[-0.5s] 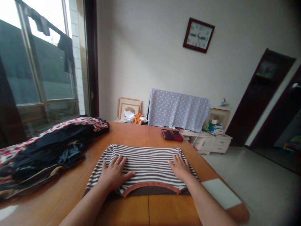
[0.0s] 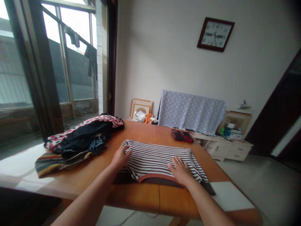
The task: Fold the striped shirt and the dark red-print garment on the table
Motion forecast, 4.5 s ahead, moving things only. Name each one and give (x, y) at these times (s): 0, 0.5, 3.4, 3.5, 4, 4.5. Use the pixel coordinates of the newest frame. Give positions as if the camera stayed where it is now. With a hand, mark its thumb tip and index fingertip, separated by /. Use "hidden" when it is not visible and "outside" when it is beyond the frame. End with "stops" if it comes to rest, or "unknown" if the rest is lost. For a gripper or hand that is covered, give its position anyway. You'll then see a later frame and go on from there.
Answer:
brown and white striped shirt: (158, 163) (163, 161) (164, 159) (163, 159) (163, 157) (163, 157)
left hand: (131, 151)/(130, 149) (119, 160)/(116, 161) (156, 156)/(154, 152) (156, 156)/(154, 152) (159, 159)/(154, 150) (159, 160)/(154, 151)
right hand: (170, 164)/(174, 158) (145, 154)/(144, 157) (160, 147)/(161, 143) (160, 147)/(160, 143) (155, 144)/(154, 142) (170, 147)/(169, 146)

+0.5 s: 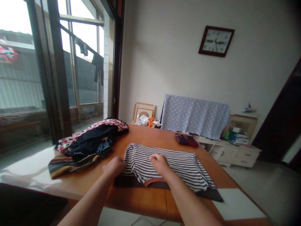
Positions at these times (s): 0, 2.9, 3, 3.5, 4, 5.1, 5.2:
left hand: (126, 163)/(123, 165) (162, 160)/(159, 156) (162, 160)/(159, 155) (164, 163)/(159, 154) (164, 164)/(159, 155) (160, 156)/(158, 156) (162, 157)/(157, 158)
right hand: (151, 158)/(150, 161) (165, 151)/(165, 147) (165, 151)/(165, 147) (160, 148)/(159, 146) (175, 151)/(174, 150) (158, 153)/(160, 152) (157, 152)/(158, 151)

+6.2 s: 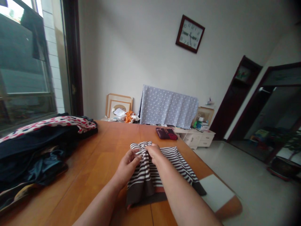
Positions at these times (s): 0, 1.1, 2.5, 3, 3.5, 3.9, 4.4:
brown and white striped shirt: (155, 173) (159, 171) (161, 176) (158, 172) (159, 171) (157, 172) (145, 168)
left hand: (140, 156)/(140, 151) (150, 181)/(148, 167) (147, 179)/(143, 165) (143, 171)/(142, 165) (144, 170)/(142, 166) (141, 167)/(141, 165) (136, 158)/(136, 154)
right hand: (144, 149)/(144, 146) (162, 165)/(163, 153) (148, 155)/(151, 148) (180, 152)/(179, 155) (182, 168)/(182, 168) (169, 155)/(166, 151) (139, 174)/(141, 167)

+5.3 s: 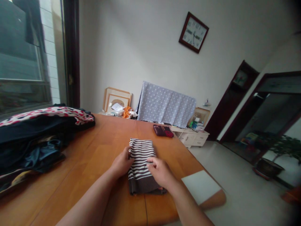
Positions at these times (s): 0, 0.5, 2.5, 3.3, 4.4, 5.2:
brown and white striped shirt: (143, 164) (144, 165) (142, 172) (124, 179) (128, 177) (127, 178)
left hand: (133, 160)/(133, 148) (133, 158)/(136, 147) (124, 183)/(117, 174) (85, 204)/(95, 191) (118, 173)/(113, 167) (118, 168)/(115, 160)
right hand: (148, 165)/(146, 161) (157, 171)/(155, 171) (142, 192)/(140, 184) unknown

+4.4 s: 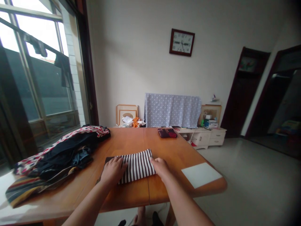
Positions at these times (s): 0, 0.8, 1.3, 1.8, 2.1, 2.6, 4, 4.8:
brown and white striped shirt: (133, 167) (133, 168) (133, 170) (131, 172) (131, 182) (133, 180) (155, 175) (153, 176)
left hand: (126, 165)/(124, 163) (127, 163)/(125, 158) (135, 166)/(137, 157) (118, 188)/(121, 187) (116, 212)/(119, 213) (122, 198)/(122, 199) (144, 160)/(145, 161) (147, 175)/(143, 171)
right hand: (152, 160)/(153, 165) (144, 159)/(145, 159) (146, 160)/(142, 155) (153, 180)/(152, 177) (154, 195)/(152, 193) (160, 189)/(156, 183) (182, 155)/(183, 153) (150, 152)/(153, 150)

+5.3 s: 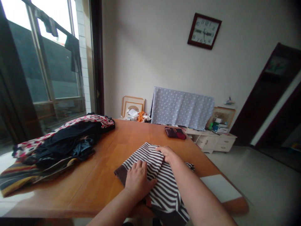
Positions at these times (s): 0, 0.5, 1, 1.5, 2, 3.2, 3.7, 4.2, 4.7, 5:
brown and white striped shirt: (159, 180) (159, 180) (149, 171) (141, 162) (143, 165) (155, 173) (155, 173) (155, 174) (144, 174) (144, 176)
left hand: (155, 180)/(147, 168) (145, 175)/(143, 166) (126, 152)/(126, 151) (119, 147)/(119, 145) (123, 152)/(126, 148) (146, 176)/(143, 159) (146, 176)/(142, 159) (125, 165)/(123, 165) (127, 147)/(127, 146) (137, 176)/(135, 181)
right hand: (154, 150)/(155, 149) (153, 143)/(153, 141) (148, 137)/(148, 133) (141, 135)/(141, 133) (143, 138)/(143, 136) (159, 148)/(160, 144) (151, 153)/(151, 148) (163, 156)/(165, 156) (165, 158)/(165, 160) (171, 171)/(168, 172)

